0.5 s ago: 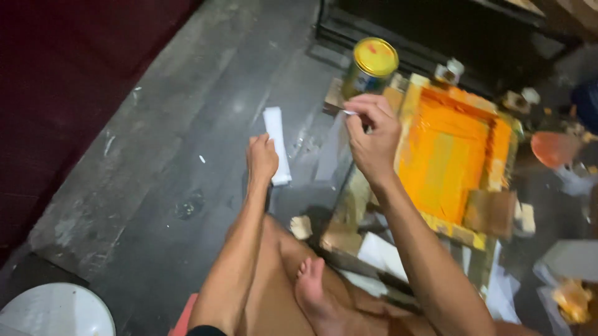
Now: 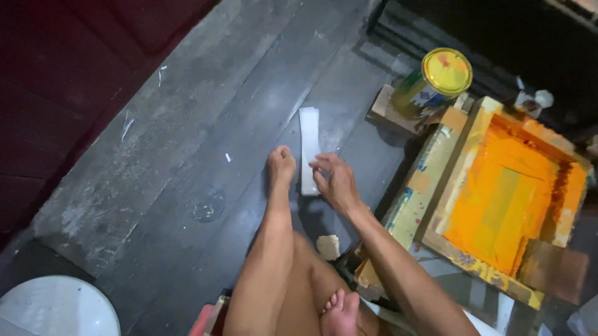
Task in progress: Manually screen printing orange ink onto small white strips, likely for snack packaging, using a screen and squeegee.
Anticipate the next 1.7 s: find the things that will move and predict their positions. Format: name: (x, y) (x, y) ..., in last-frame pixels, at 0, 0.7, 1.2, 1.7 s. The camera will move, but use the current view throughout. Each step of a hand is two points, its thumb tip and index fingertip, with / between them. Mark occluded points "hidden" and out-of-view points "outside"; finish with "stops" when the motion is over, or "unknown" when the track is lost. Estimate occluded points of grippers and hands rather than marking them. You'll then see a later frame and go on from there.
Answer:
stack of white strips: (309, 150) (303, 142) (306, 140) (307, 129)
left hand: (284, 149)/(287, 148) (302, 129)/(299, 133) (300, 128)/(298, 132) (314, 147)/(303, 140)
right hand: (316, 171)/(310, 166) (309, 142)/(311, 123) (321, 142)/(320, 133) (318, 112)/(305, 99)

